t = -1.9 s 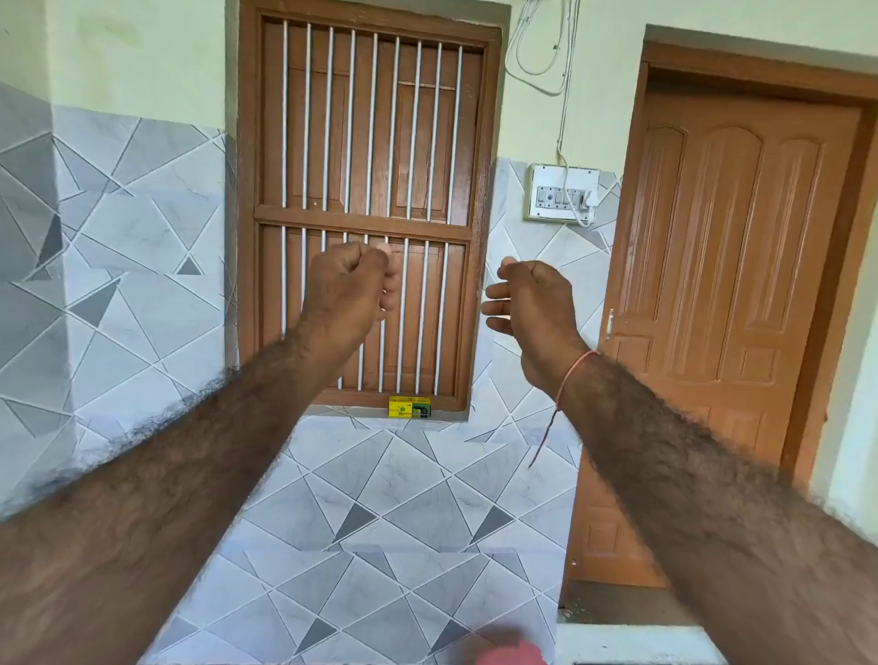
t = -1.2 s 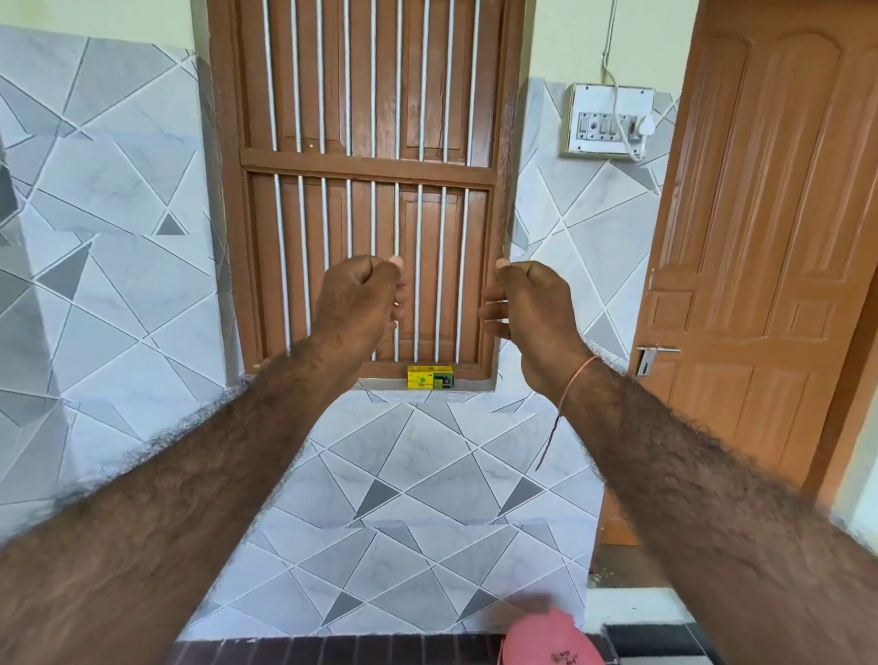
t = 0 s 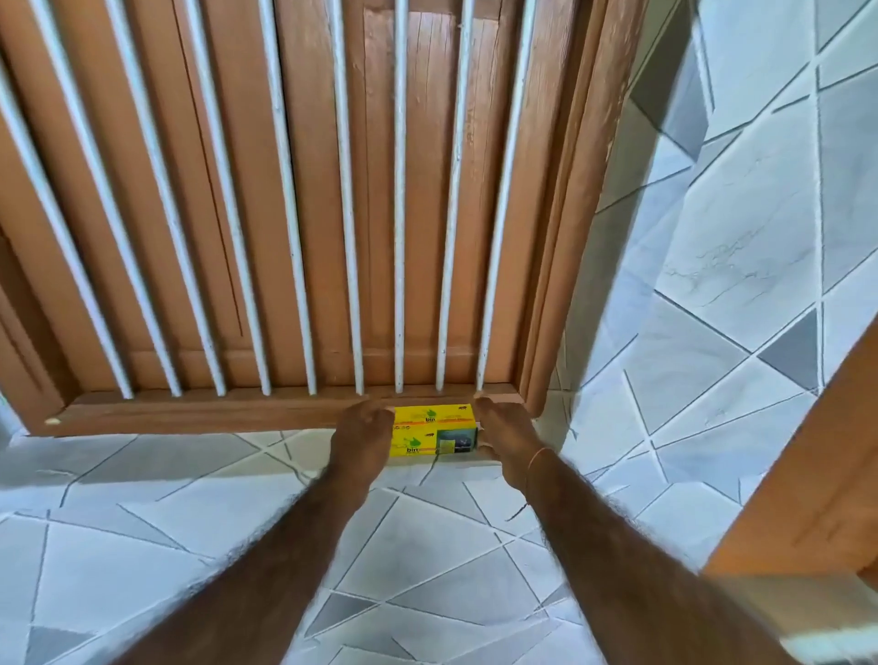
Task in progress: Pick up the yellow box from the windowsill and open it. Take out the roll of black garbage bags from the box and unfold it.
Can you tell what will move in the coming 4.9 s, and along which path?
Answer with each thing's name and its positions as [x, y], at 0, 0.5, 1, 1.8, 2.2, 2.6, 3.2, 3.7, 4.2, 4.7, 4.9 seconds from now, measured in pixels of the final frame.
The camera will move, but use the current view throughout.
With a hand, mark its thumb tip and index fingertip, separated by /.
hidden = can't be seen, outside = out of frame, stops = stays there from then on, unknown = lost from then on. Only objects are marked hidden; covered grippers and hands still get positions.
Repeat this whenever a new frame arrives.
yellow garbage bag box: [431, 429] [446, 410] [491, 451] [456, 447] [421, 448] [372, 426] [402, 425] [389, 458] stops
roll of black garbage bags: hidden hidden hidden hidden [465, 485] [475, 473] [533, 451] [488, 437] [471, 475] [472, 478] [458, 475]
left hand: [392, 407]/[396, 428] [408, 378]/[394, 376] [412, 422]/[428, 431] [432, 353]/[426, 372] [383, 339]/[382, 357] [309, 356]/[318, 377] [340, 394]/[341, 403] [488, 428]/[498, 435] [445, 457]/[455, 459] [474, 447]/[464, 443] [461, 446]/[459, 430]
right hand: [472, 391]/[468, 411] [482, 398]/[480, 390] [506, 467]/[508, 430] [462, 443]/[424, 444] [450, 451]/[417, 448] [489, 468]/[475, 467] [557, 450]/[535, 445] [499, 445]/[483, 438] [472, 470]/[441, 460] [450, 466]/[456, 457] [432, 478]/[442, 440]

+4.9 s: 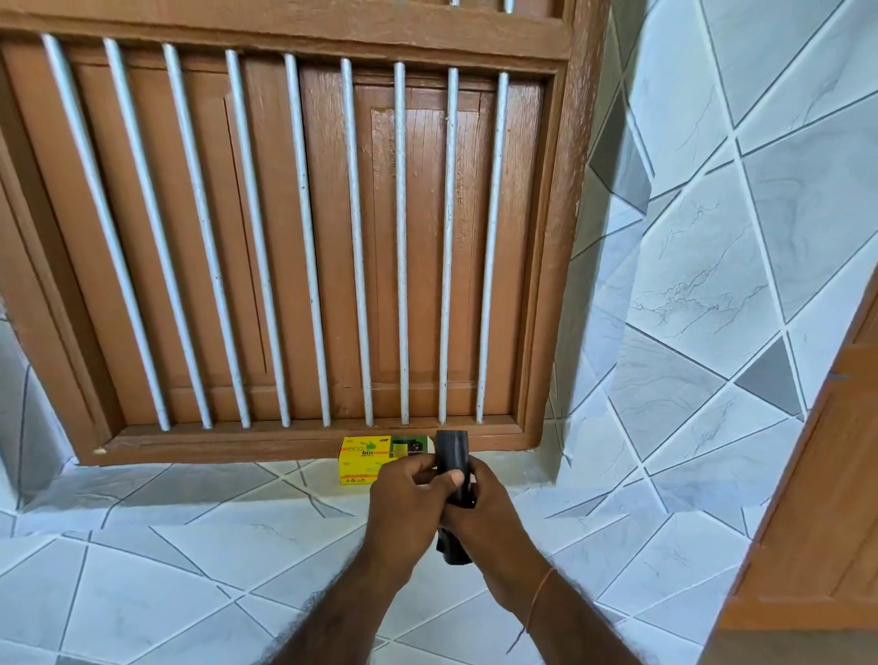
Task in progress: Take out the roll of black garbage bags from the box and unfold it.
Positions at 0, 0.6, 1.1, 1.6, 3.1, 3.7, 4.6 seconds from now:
roll of black garbage bags: [454, 494] [447, 510] [463, 551] [494, 536] [505, 502] [503, 506] [520, 490]
single black garbage bag: hidden hidden [412, 473] [382, 486] [391, 493] [378, 512] [390, 508]
left hand: [456, 466]/[455, 452] [431, 458]/[431, 476] [373, 424]/[384, 439] [278, 426]/[287, 434] [387, 426]/[383, 443] [332, 443]/[344, 438] [391, 447]/[382, 453]
right hand: [430, 497]/[439, 461] [438, 500]/[424, 485] [454, 495]/[437, 485] [484, 510]/[455, 485] [475, 486]/[460, 466] [466, 490]/[455, 461] [496, 472]/[474, 450]

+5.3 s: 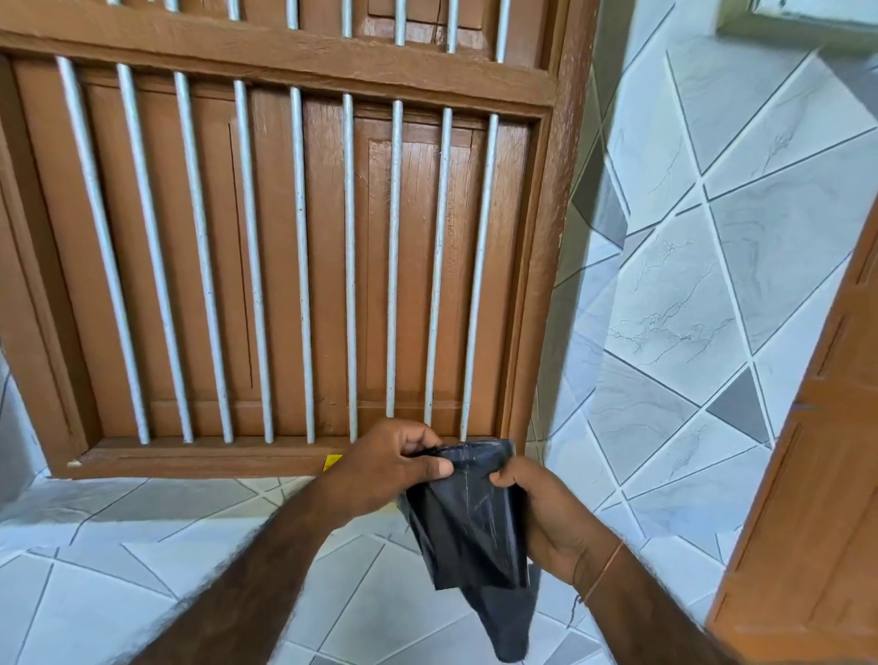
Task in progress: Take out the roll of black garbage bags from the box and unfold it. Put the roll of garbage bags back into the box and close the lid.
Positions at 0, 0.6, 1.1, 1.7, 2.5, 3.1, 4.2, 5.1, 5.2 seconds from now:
yellow garbage bag box: [333, 462] [333, 462] [333, 462] [333, 462] [333, 462] [333, 462] [390, 475] [433, 463] [433, 462]
roll of black garbage bags: [508, 510] [507, 517] [509, 522] [500, 521] [501, 516] [524, 473] [513, 495] [516, 417] [497, 423]
single black garbage bag: [456, 532] [454, 526] [451, 533] [445, 538] [453, 545] [448, 523] [426, 601] [411, 594] [408, 590]
left hand: [450, 460]/[444, 465] [455, 445]/[462, 467] [460, 449]/[468, 463] [447, 452]/[451, 468] [455, 442]/[456, 458] [425, 429]/[434, 447] [368, 476]/[385, 486] [415, 487]/[406, 447] [415, 485]/[411, 437]
right hand: [485, 478]/[462, 462] [473, 436]/[467, 451] [483, 429]/[466, 447] [470, 436]/[456, 448] [459, 431]/[457, 449] [510, 393]/[509, 416] [523, 429]/[512, 447] [519, 416]/[540, 391] [498, 425]/[521, 398]

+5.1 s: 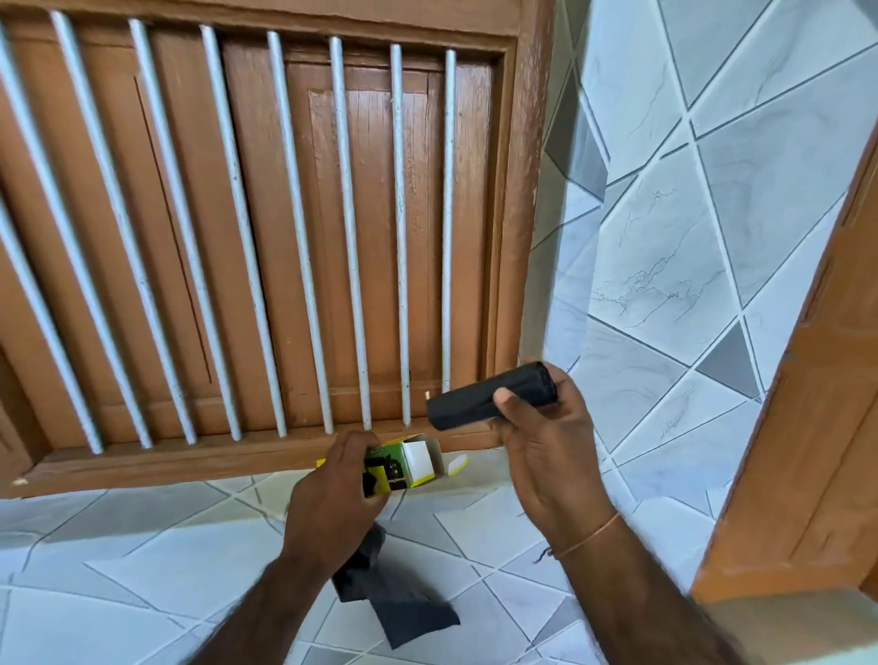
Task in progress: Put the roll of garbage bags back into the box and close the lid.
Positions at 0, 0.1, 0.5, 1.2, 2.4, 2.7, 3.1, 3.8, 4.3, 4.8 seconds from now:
yellow garbage bag box: [391, 466] [389, 465] [391, 475] [373, 483] [396, 464] [399, 469] [410, 478] [389, 466] [391, 459] [384, 454]
roll of black garbage bags: [491, 396] [469, 406] [480, 423] [452, 457] hidden hidden hidden hidden hidden hidden
single black garbage bag: [391, 592] [387, 590] [378, 605] [371, 616] [382, 612] [385, 612] [390, 614] [390, 614] [390, 604] [389, 598]
left hand: [389, 478]/[376, 436] [389, 476]/[380, 425] [376, 513]/[386, 440] [376, 525]/[363, 452] [402, 491]/[379, 432] [406, 500]/[391, 437] [419, 520]/[413, 449] [415, 509]/[411, 450] [408, 503]/[396, 442] [403, 498]/[389, 440]
right hand: [495, 395]/[516, 366] [472, 407]/[494, 375] [479, 421]/[506, 392] [447, 456]/[474, 419] [413, 475]/[440, 426] [429, 452]/[452, 421] [438, 450]/[426, 432] [416, 471]/[436, 405] [404, 472]/[441, 442] [402, 461]/[430, 429]

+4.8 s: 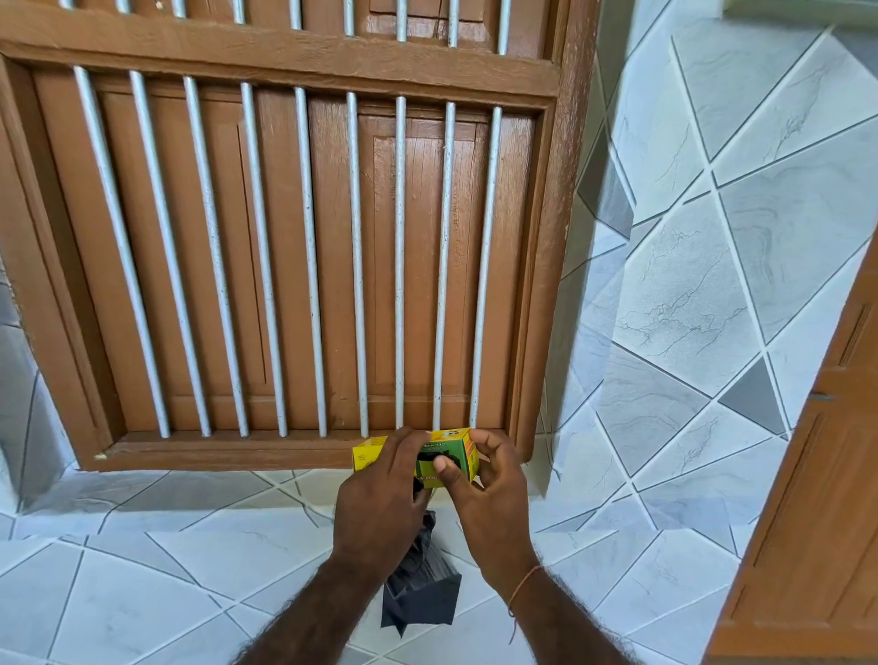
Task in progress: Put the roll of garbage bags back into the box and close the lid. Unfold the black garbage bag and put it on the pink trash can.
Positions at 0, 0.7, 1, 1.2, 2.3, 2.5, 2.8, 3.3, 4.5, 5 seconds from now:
yellow garbage bag box: [418, 457] [451, 487] [460, 469] [457, 465] [447, 454] stops
single black garbage bag: [418, 581] [411, 574] [396, 561] [391, 551] [442, 495] [510, 622] [634, 622] outside hidden hidden
left hand: [434, 495]/[427, 440] [391, 486]/[393, 480] [355, 461]/[361, 465] [346, 448]/[354, 463] [406, 530]/[401, 472] outside/[488, 579] outside outside unknown
right hand: [438, 459]/[464, 434] [482, 463]/[492, 475] [486, 441]/[486, 457] [471, 440]/[487, 439] [467, 501]/[440, 498] [517, 499]/[470, 503] [710, 571]/[670, 569] outside unknown

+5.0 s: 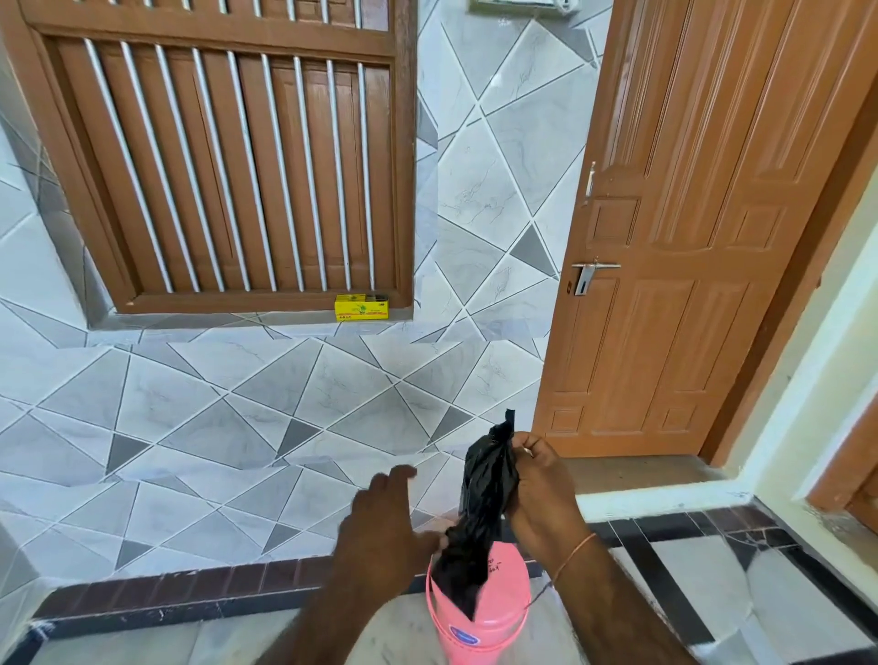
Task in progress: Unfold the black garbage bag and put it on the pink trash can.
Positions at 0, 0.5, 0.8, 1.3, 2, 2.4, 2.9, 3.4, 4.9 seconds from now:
single black garbage bag: [480, 510] [463, 540] [428, 553] [426, 547] [391, 517] [402, 537] [413, 572] [422, 564] [444, 543]
left hand: [445, 534]/[422, 483] [427, 480]/[427, 471] [404, 466]/[416, 461] [384, 473]/[401, 465] [320, 480]/[329, 455] [370, 485]/[402, 445] [407, 481]/[386, 478] [379, 455]/[377, 424] [352, 526]/[365, 506]
right hand: [502, 448]/[507, 445] [461, 442]/[453, 439] [418, 475]/[415, 483] [437, 474]/[436, 491] [521, 463]/[512, 469] [413, 506]/[432, 439] [441, 447]/[435, 481] [446, 483]/[458, 492] [537, 487]/[536, 498]

